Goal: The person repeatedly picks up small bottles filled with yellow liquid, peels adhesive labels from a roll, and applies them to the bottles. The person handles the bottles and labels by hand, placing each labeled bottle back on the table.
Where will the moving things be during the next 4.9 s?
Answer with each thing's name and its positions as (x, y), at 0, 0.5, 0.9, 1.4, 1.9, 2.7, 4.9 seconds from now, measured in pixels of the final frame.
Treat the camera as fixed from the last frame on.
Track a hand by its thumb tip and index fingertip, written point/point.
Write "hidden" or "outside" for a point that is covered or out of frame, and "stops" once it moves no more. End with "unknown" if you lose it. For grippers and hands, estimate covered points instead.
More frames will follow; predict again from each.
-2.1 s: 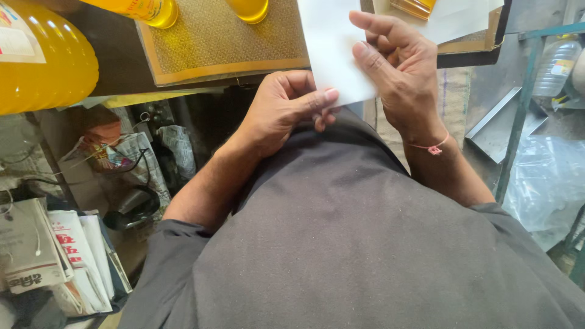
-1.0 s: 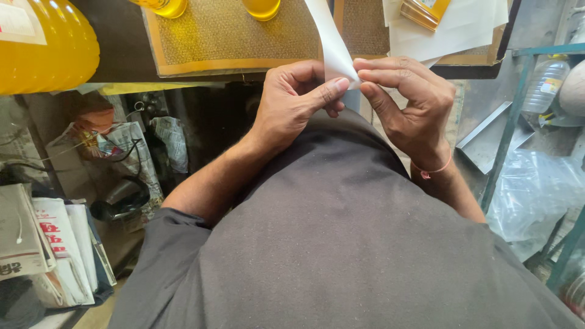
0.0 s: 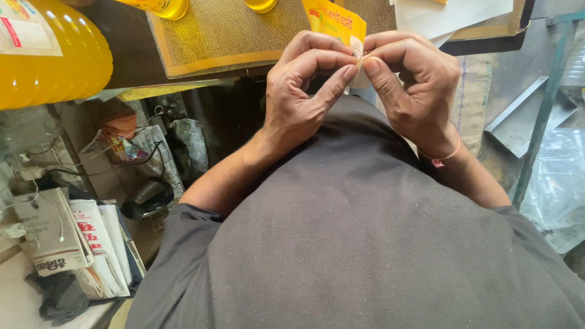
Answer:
yellow adhesive label: (336, 26) (329, 26) (330, 27) (333, 57) (225, 69) (285, 79) hidden
white backing paper: hidden hidden hidden (406, 38) (436, 49) (410, 35) hidden
left hand: (353, 72)/(356, 64) (355, 72)/(350, 66) (353, 72)/(349, 66) (296, 73)/(301, 75) (198, 94)/(205, 97) (281, 93)/(279, 89) unknown
right hand: (364, 58)/(368, 62) (363, 71)/(361, 62) (367, 60)/(364, 64) (446, 13)/(434, 25) (501, 18)/(501, 24) (353, 105)/(360, 97) unknown

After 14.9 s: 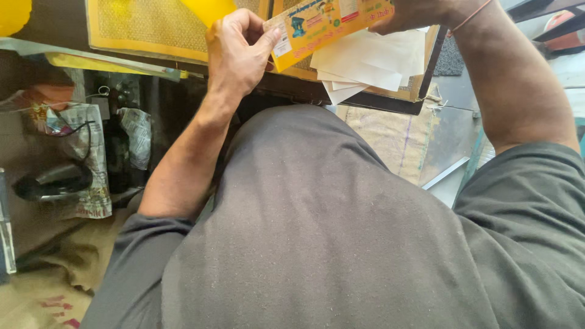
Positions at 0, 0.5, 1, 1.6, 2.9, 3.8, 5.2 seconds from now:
stack of yellow labels: (329, 27) (331, 27) (345, 18) (352, 32) outside stops
yellow adhesive label: hidden hidden hidden hidden (376, 29) (326, 52) (348, 89)
left hand: (275, 27)/(268, 36) (280, 40)/(265, 20) (297, 32)/(287, 8) (297, 39)/(286, 23) (314, 24)/(305, 18) (268, 26)/(244, 3) (309, 79)/(308, 72)

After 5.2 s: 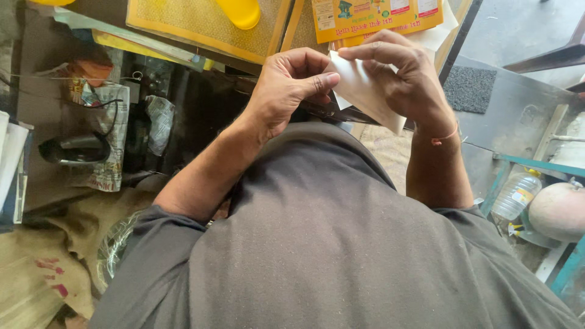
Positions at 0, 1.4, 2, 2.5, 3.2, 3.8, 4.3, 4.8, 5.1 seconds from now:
yellow adhesive label: (366, 90) (338, 32) (310, 10) outside (343, 73) (207, 76) (208, 80) (225, 76) (227, 80)
white backing paper: hidden hidden hidden hidden (422, 60) (392, 77) (362, 80) (398, 59) (378, 39)
left hand: (334, 76)/(333, 71) (328, 56)/(333, 57) (326, 30)/(335, 32) (329, 23)/(334, 28) (283, 56)/(284, 64) (155, 74)/(168, 72) (151, 86)/(161, 90) (163, 78)/(173, 81) (152, 72)/(203, 52)
right hand: (368, 65)/(347, 54) (337, 58)/(340, 49) (357, 48)/(353, 35) (339, 41)/(349, 24) (456, 62)/(448, 72) (427, 83)/(425, 90) (407, 81)/(405, 89) (444, 60)/(439, 72) (318, 85)/(361, 68)

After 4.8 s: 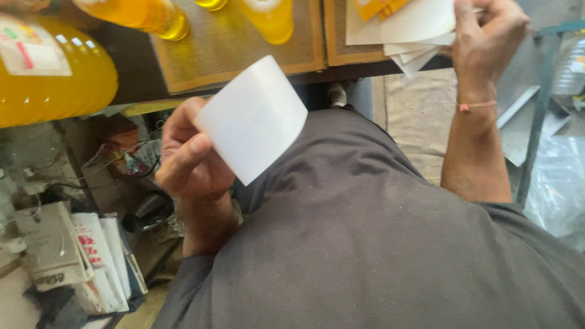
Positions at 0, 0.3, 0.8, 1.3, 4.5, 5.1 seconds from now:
small bottle of pale yellow oil: (270, 18) (270, 18) (270, 18) (270, 18) hidden (238, 8)
yellow adhesive label: (253, 119) (254, 119) (279, 141) (316, 67) (209, 63) (270, 1)
left hand: (198, 144)/(208, 143) (182, 138)/(222, 101) (213, 159)/(255, 130) (323, 93)/(315, 98) (228, 71)/(219, 77) (264, 56)/(228, 23)
right hand: (460, 4)/(458, 19) (337, 84)/(381, 52) (314, 95)/(366, 68) (353, 119)/(385, 102) unknown

